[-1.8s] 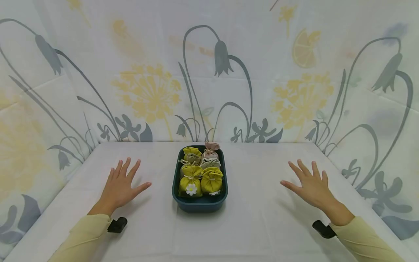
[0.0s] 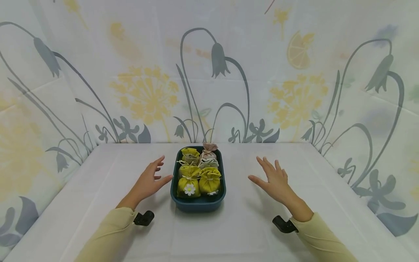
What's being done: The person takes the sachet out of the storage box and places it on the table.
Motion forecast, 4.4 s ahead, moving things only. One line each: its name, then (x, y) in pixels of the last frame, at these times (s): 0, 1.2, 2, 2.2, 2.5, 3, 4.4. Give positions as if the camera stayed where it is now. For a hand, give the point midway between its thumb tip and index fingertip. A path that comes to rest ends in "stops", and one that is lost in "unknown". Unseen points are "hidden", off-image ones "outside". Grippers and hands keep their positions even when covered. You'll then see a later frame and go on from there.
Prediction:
left hand: (172, 165) (179, 169) stops
right hand: (255, 167) (233, 164) (220, 169) (217, 170) (213, 171) (210, 172) (221, 159)

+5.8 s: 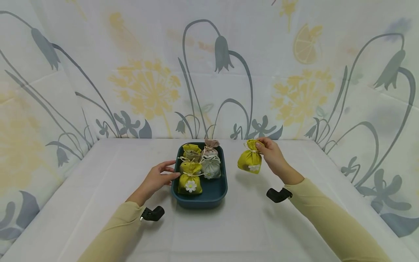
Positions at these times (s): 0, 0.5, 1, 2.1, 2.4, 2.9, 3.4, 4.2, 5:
yellow sachet with white flower: (250, 159) (245, 155) (242, 155) stops
right hand: (257, 142) (250, 141) (245, 141) (252, 146) (255, 149) (252, 155) (245, 158) (226, 159) (215, 158)

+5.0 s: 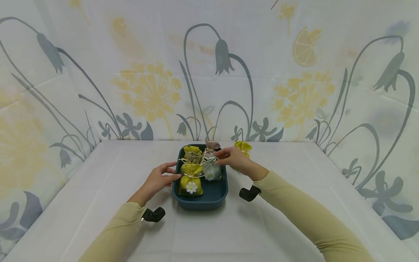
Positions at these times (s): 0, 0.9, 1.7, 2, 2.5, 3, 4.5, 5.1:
pale grey-green sachet: (211, 169) (212, 166) (221, 176) (229, 179) (251, 172) (263, 164) (259, 161) (261, 160)
right hand: (216, 159) (217, 155) (232, 160) (239, 163) (260, 157) (273, 150) (271, 152) (275, 161)

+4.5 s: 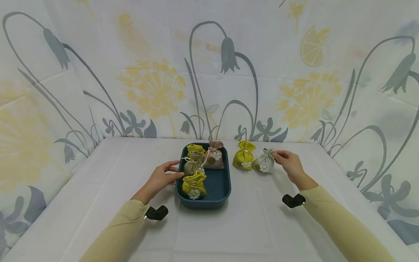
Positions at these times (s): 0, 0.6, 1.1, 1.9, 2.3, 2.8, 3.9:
right hand: (275, 152) (279, 162) (272, 166) (250, 165) (237, 165) (221, 166) (197, 176)

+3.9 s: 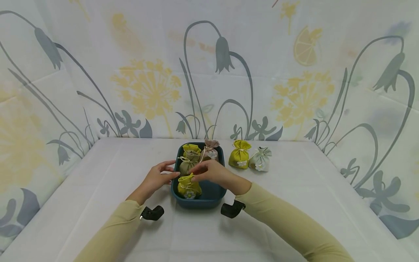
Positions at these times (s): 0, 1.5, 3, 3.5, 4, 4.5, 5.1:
yellow sachet with white flower: (189, 187) (205, 187) (244, 170) (241, 168) stops
right hand: (193, 175) (210, 168) (253, 154) (250, 153) (250, 154) (255, 155) (255, 155)

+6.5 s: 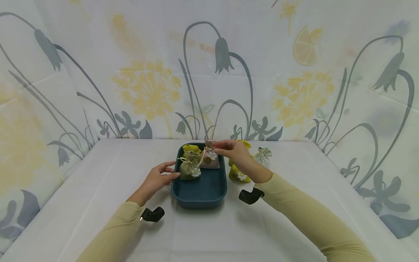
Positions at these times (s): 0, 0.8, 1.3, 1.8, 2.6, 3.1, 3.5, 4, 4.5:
olive-beige sachet with white flower: (190, 167) (190, 167) (190, 167) (190, 168) (192, 173) (196, 175) (205, 177) (221, 179) (235, 181)
right hand: (216, 147) (196, 151) (194, 154) (194, 155) (195, 157) (202, 159) (213, 161) (230, 162) (247, 165)

